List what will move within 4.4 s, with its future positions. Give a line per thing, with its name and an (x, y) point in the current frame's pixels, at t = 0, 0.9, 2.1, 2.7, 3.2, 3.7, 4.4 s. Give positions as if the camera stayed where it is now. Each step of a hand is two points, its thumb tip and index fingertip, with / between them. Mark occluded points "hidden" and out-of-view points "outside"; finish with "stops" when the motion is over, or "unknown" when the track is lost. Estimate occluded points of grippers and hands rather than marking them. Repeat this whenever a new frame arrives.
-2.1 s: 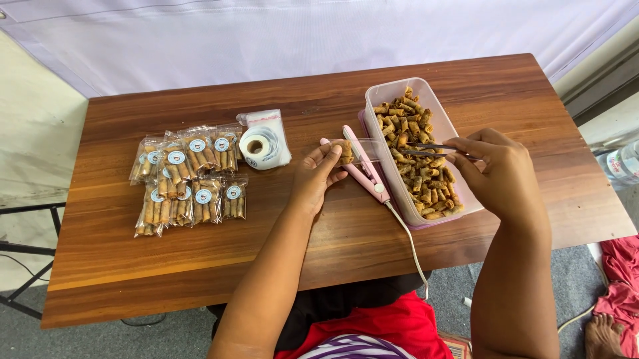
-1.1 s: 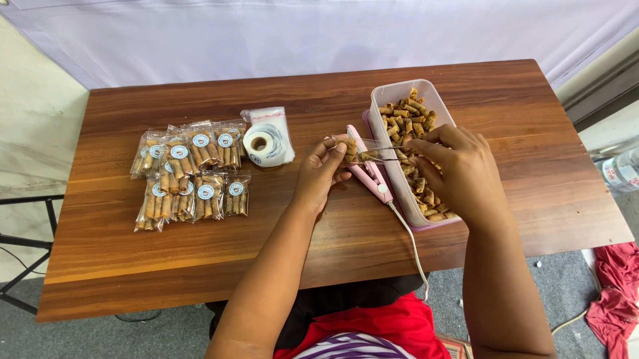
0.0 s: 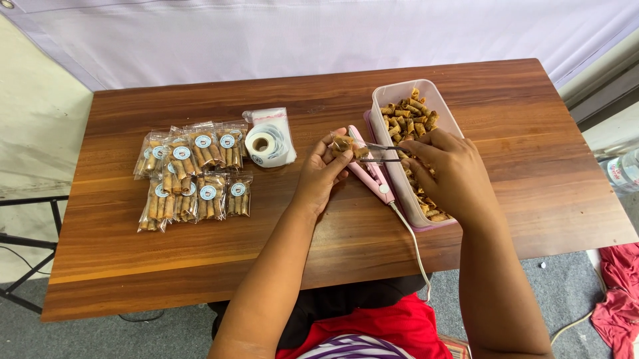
metal tongs: (387, 154) (389, 160) (450, 163) (444, 159) (461, 175) (451, 161) (447, 161)
right hand: (406, 163)/(405, 148) (405, 166)/(403, 154) (466, 166)/(462, 157) (457, 161)/(451, 153) (473, 178)/(470, 166) (464, 167)/(459, 151) (464, 164)/(456, 155)

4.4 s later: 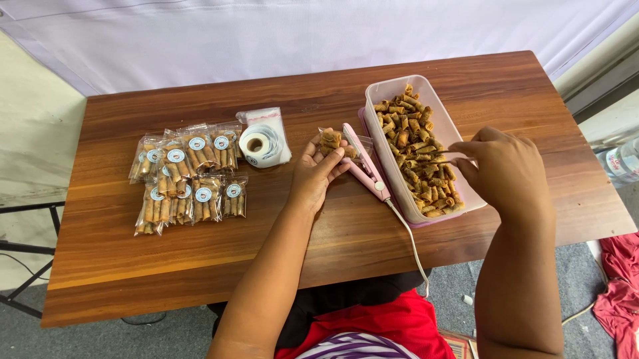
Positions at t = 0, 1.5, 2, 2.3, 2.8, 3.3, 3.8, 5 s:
metal tongs: (441, 157) (445, 152) (403, 154) (400, 151) (391, 151) (377, 145) (376, 148) (444, 162)
mini fried spring roll: hidden (412, 151) (378, 154) (376, 151) (370, 150) (356, 145) (347, 145) (348, 146)
right hand: (458, 159)/(450, 150) (465, 155)/(455, 147) (423, 155)/(416, 147) (416, 154)/(415, 149) (406, 154)/(407, 151) (391, 154)/(393, 144) (393, 155)/(393, 147) (460, 164)/(453, 155)

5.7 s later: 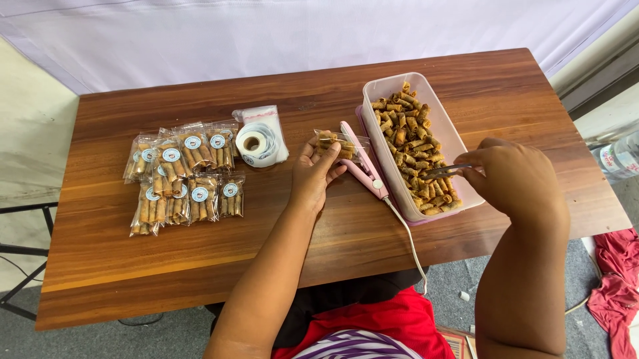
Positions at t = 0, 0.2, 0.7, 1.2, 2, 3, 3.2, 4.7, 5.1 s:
metal tongs: (449, 171) (442, 178) (431, 167) (436, 164) (450, 152) (415, 151) (400, 150) (380, 138) (381, 144)
mini fried spring roll: hidden hidden hidden hidden hidden (383, 151) (372, 150) (352, 140) (353, 143)
right hand: (465, 167)/(453, 165) (458, 172)/(453, 174) (452, 162)/(446, 167) (456, 161)/(446, 159) (458, 157)/(451, 146) (436, 152)/(426, 144) (423, 151)/(414, 144) (397, 145)/(397, 134) (402, 149)/(400, 139)

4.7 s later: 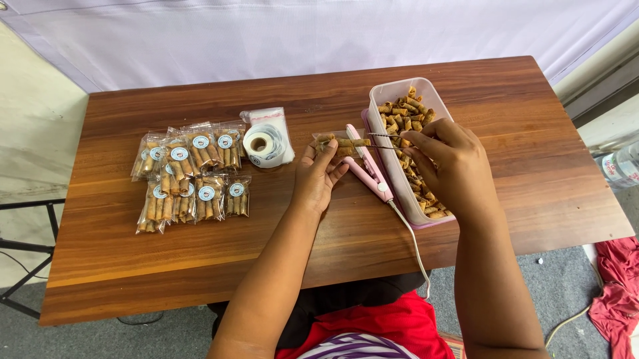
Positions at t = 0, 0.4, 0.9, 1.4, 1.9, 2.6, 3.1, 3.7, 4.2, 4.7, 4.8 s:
metal tongs: (389, 141) (390, 146) (389, 143) (384, 144) (380, 149) (377, 149) (379, 148) (442, 153) (452, 183) (452, 199) (452, 199)
small clear bag of spring rolls: (338, 145) (339, 144) (339, 145) (336, 145) (335, 145) (337, 146) (337, 147) (333, 146) (334, 145) (331, 143) (325, 145)
mini fried spring roll: (361, 142) (362, 145) (364, 141) (359, 140) (355, 143) (353, 141) (348, 142) hidden hidden hidden hidden
left hand: (334, 142)/(329, 139) (335, 142)/(329, 139) (337, 142)/(330, 138) (338, 145)/(328, 136) (339, 143)/(327, 136) (344, 145)/(332, 136) (346, 144)/(335, 135) (336, 143)/(322, 141) (336, 145)/(329, 132) (324, 140)/(319, 134) (320, 140)/(313, 134)
right hand: (406, 148)/(406, 137) (411, 152)/(409, 142) (408, 150)/(407, 142) (401, 149)/(400, 141) (396, 152)/(396, 144) (394, 151)/(392, 143) (394, 149)/(394, 141) (450, 160)/(451, 151) (449, 187)/(457, 181) (390, 157)/(392, 140) (358, 154)/(361, 132)

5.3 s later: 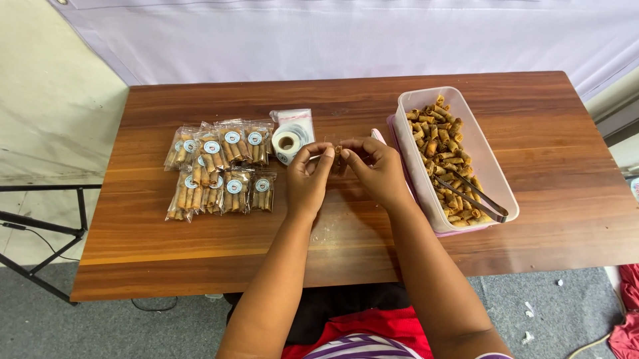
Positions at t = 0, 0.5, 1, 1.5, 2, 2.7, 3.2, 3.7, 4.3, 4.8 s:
small clear bag of spring rolls: (337, 158) (338, 161) (337, 161) (340, 161) (341, 163) (343, 165) (345, 162) (346, 165) (344, 174) (342, 187)
clear plastic tub of spring rolls: (452, 160) (452, 160) (452, 160) (452, 160) (449, 148) (452, 139) stops
purple plastic lid: (411, 182) (411, 182) (411, 182) (411, 182) (416, 171) (413, 154) stops
left hand: (331, 151)/(329, 144) (331, 151)/(331, 146) (330, 150)/(329, 145) (332, 151)/(332, 147) (333, 152)/(333, 148) (337, 154)/(337, 147) (336, 152)/(337, 147) (336, 153)/(335, 147) (334, 157)/(332, 155) (334, 170)/(334, 170)
right hand: (338, 151)/(337, 143) (357, 144)/(351, 136) (361, 143)/(357, 135) (495, 150)/(501, 136) (496, 149)/(489, 142) (483, 112)/(482, 105) (355, 146)/(348, 136) (350, 151)/(350, 149) (351, 148)/(352, 151) (368, 155)/(368, 151)

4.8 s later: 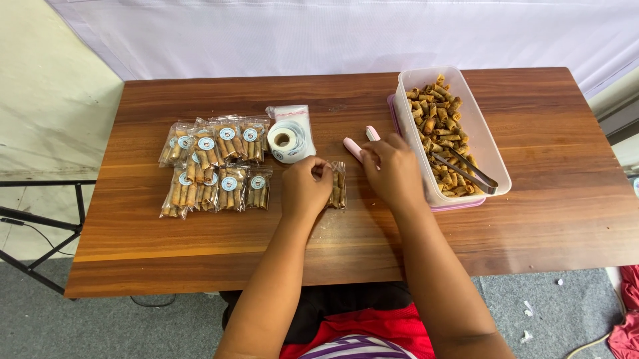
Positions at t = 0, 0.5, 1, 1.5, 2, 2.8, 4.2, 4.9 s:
pink flat-iron heat sealer: (368, 151) (370, 157) (367, 149) (364, 150) (370, 149) (377, 154) (381, 168) (381, 168)
left hand: (329, 168)/(329, 168) (328, 168)/(323, 161) (357, 173)/(363, 156) (363, 175)/(368, 166) (368, 179)/(370, 166) (286, 147)/(289, 129) (283, 146)/(275, 122) (287, 151)/(277, 125)
right hand: (364, 153)/(364, 149) (368, 174)/(386, 151) (378, 154)/(365, 153) (374, 154)/(365, 155) (376, 151)/(369, 152) (376, 171)/(395, 150) (293, 141)/(293, 143) (293, 142)/(288, 120)

